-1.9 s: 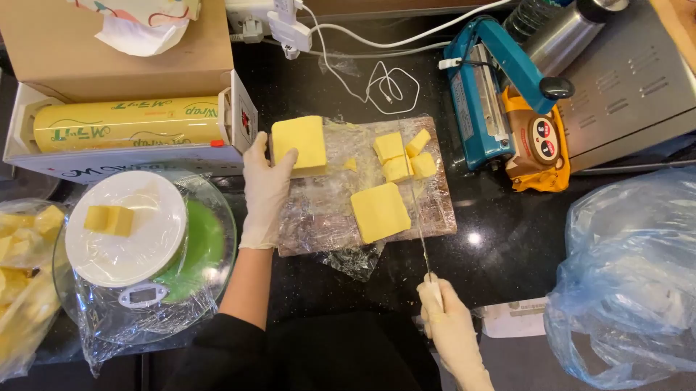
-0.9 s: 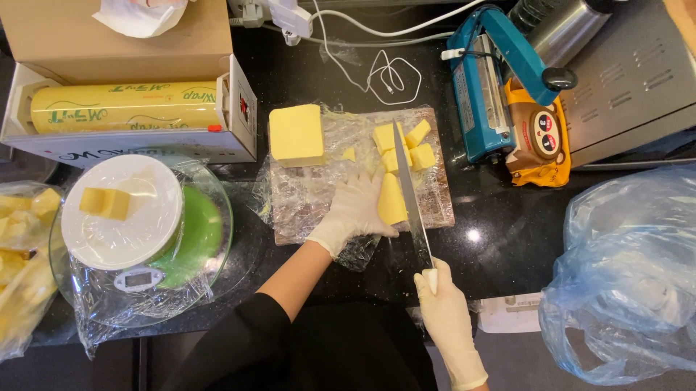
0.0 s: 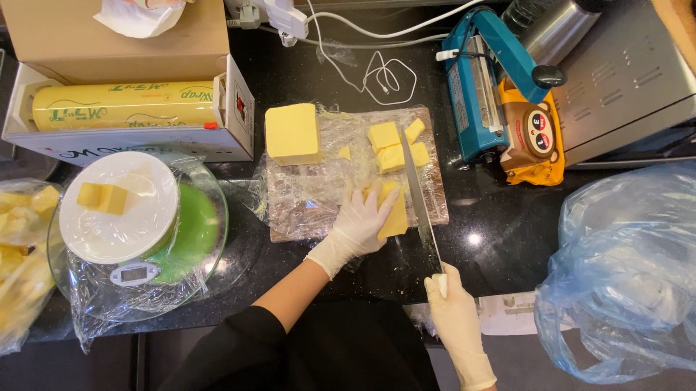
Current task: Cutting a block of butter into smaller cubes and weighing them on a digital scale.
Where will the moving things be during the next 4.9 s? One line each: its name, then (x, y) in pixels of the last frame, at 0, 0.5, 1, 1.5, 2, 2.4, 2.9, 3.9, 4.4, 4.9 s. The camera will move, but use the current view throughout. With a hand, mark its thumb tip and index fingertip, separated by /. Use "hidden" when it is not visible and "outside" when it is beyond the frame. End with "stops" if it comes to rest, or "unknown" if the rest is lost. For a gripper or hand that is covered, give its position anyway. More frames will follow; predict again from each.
large knife with white handle: (424, 228) (426, 231) (414, 230) (391, 231) (361, 235) (370, 234) (346, 238) stops
yellow butter block: (388, 209) (394, 203) (347, 190) (346, 186) (338, 184) (338, 184) (331, 189) stops
left hand: (384, 239)/(398, 188) (393, 214)/(408, 212) (350, 220)/(339, 163) (337, 217)/(346, 158) (337, 221)/(323, 156) (332, 221)/(336, 160) (324, 225)/(335, 162) (317, 220)/(315, 162) stops
right hand: (431, 279)/(439, 267) (433, 286)/(440, 272) (422, 283)/(427, 269) (401, 284)/(406, 271) (370, 295)/(379, 268) (370, 293)/(381, 269) (346, 302)/(358, 274) (338, 301)/(353, 276) stops

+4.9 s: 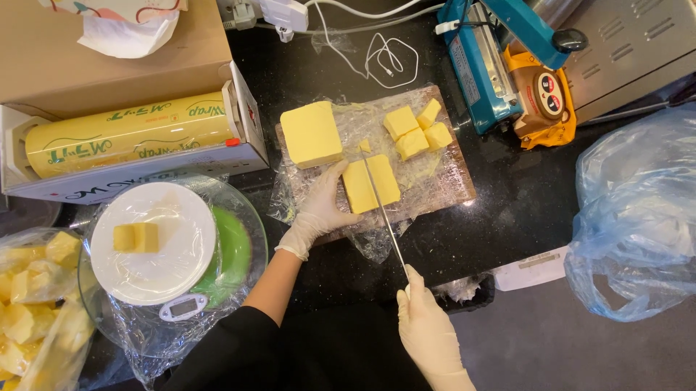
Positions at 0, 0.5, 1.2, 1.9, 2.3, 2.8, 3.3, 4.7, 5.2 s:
large knife with white handle: (389, 230) (390, 230) (392, 232) (388, 229) (389, 232) (390, 231) (390, 235) (391, 239) (394, 246)
yellow butter block: (371, 184) (372, 182) (386, 184) (387, 185) (388, 189) (386, 192) (377, 195) stops
left hand: (361, 217)/(346, 163) (360, 217)/(346, 161) (391, 175)/(391, 146) (389, 177)/(388, 144) (390, 175)/(387, 145) (390, 176)/(386, 145) (372, 226)/(355, 173) (377, 216)/(364, 167) (377, 215)/(364, 167)
right hand: (402, 295)/(407, 268) (400, 293)/(408, 272) (402, 286)/(411, 293) (399, 285)/(407, 290) (400, 285)/(408, 288) (400, 286)/(407, 282) (398, 289)/(407, 278) (399, 290)/(408, 284) (402, 298)/(411, 292)

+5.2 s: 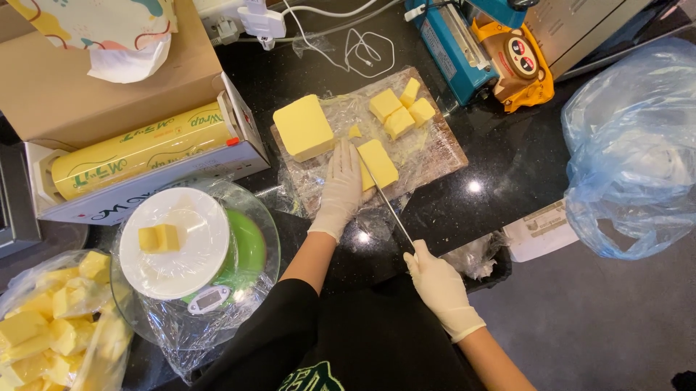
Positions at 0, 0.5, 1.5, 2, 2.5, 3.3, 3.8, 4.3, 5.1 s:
large knife with white handle: (393, 212) (416, 243) (435, 238) (446, 247) (455, 251) (503, 226) (536, 203) (492, 183) (435, 157)
yellow butter block: (373, 166) (365, 176) (353, 163) stops
yellow butter slab: hidden (403, 191) (389, 168) (381, 198) (374, 214) (368, 220) (390, 209) (391, 169) (371, 168)
left hand: (375, 191)/(354, 146) (376, 191)/(354, 146) (379, 139)/(405, 135) (383, 153)/(401, 162) (389, 177)/(405, 204) (391, 203)/(385, 236) (415, 195)/(398, 207) (399, 142)/(392, 166) (353, 155)/(389, 161)
right hand: (407, 258)/(416, 253) (437, 297)/(448, 301) (466, 287)/(439, 269) (498, 292)/(475, 289) (517, 284)/(496, 288) (585, 228)/(542, 211) (610, 186)/(591, 165) unknown

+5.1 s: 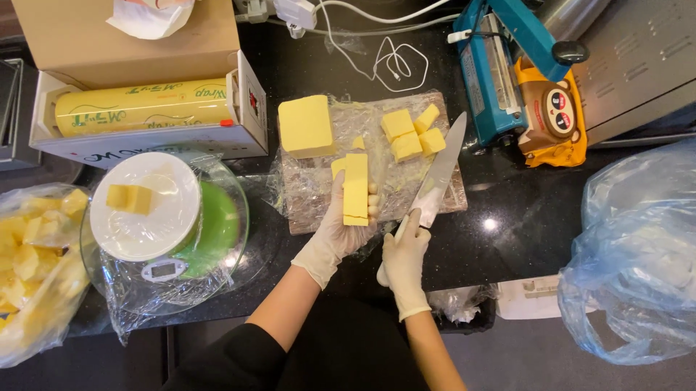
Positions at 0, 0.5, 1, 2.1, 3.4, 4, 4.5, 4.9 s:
large knife with white handle: (428, 195) (415, 191) (415, 191) (415, 191) (453, 212) (421, 171) (395, 159) (401, 161)
yellow butter block: (338, 168) (338, 168) (338, 168) (347, 182) (343, 170) (342, 169) (349, 180) (349, 180)
yellow butter slab: (356, 189) (371, 222) (384, 198) (368, 181) (371, 168) (367, 163) (373, 175) (373, 175)
left hand: (341, 171)/(376, 187) (366, 201)/(377, 224) (347, 207)/(377, 220) (363, 211)/(330, 176) (386, 200)/(381, 179) (391, 196)/(382, 175) (320, 190)/(309, 166) (326, 183)/(319, 172)
right hand: (388, 237)/(421, 211) (353, 282)/(371, 177) (376, 246)/(359, 158) (372, 204)/(335, 151) (417, 257)/(466, 239) (466, 206)/(460, 183) (419, 160)/(414, 153) (420, 164)/(417, 160)

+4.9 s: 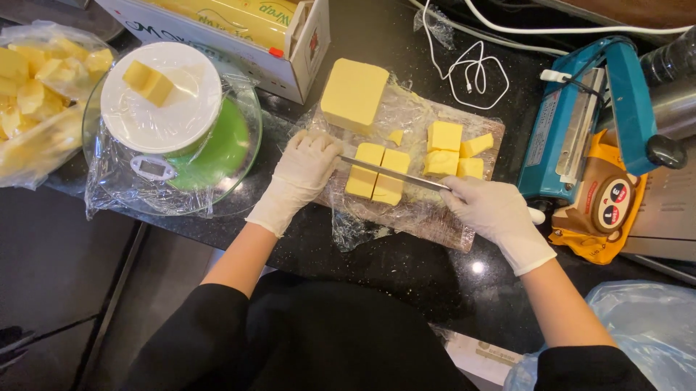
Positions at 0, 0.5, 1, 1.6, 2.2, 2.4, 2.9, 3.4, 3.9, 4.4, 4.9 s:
large knife with white handle: (424, 182) (426, 182) (427, 180) (426, 182) (421, 181) (421, 181) (419, 185) (422, 193) (411, 197) (409, 198) (416, 198)
yellow butter block: (364, 171) (364, 171) (364, 171) (364, 171) (364, 171) (364, 171) (364, 171) (364, 171) (376, 191) (382, 185) (383, 186)
left hand: (342, 162)/(340, 149) (340, 165)/(334, 160) (341, 166)/(335, 161) (338, 167)/(335, 160) (336, 175)/(339, 156) (337, 176)/(339, 150) (340, 180)/(341, 150) (342, 181)/(342, 147) (415, 218)/(344, 175) (410, 192)/(348, 170) (410, 191)/(349, 168)
right hand: (442, 194)/(441, 187) (444, 193)/(443, 191) (444, 191)/(446, 190) (442, 194)/(443, 189) (438, 197)/(434, 186) (436, 197)/(432, 186) (433, 200)/(428, 184) (434, 203)/(428, 186) (428, 204)/(430, 194) (430, 203)/(437, 199) (433, 204)/(441, 201)

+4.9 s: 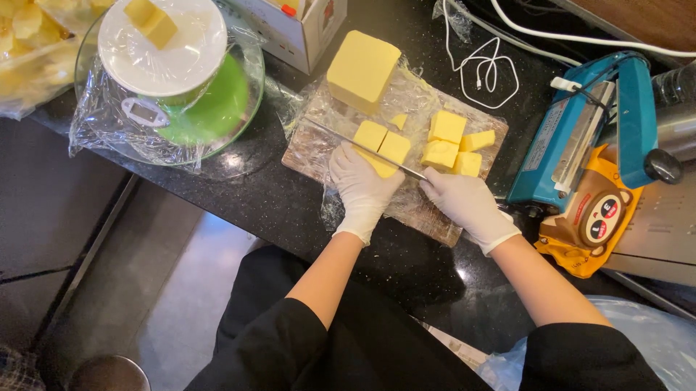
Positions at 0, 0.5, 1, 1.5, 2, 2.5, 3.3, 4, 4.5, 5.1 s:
large knife with white handle: (407, 169) (407, 168) (408, 169) (407, 170) (408, 172) (411, 173) (436, 169) (439, 190) (431, 190) (463, 206)
yellow butter block: (376, 164) (377, 164) (379, 164) (380, 165) (384, 168) (386, 171) (379, 166) (372, 169) (366, 180) (299, 164)
pair of butter cubes: (383, 141) (383, 141) (383, 141) (383, 141) (386, 142) (387, 144) (443, 140) (448, 168) (443, 173) (478, 193)
left hand: (403, 173)/(345, 141) (403, 172)/(347, 140) (404, 174)/(350, 143) (403, 175)/(350, 143) (405, 175)/(351, 146) (409, 175)/(350, 146) (396, 191)/(383, 159) (387, 195)/(382, 170) (377, 201)/(374, 180) (276, 158)/(286, 139)
right hand: (423, 186)/(431, 185) (424, 186)/(433, 185) (425, 187)/(434, 186) (426, 189)/(435, 187) (425, 187)/(437, 188) (429, 187)/(437, 189) (446, 209)/(452, 213) (446, 234)/(456, 231) (438, 240)/(447, 236) (459, 256)/(456, 263)

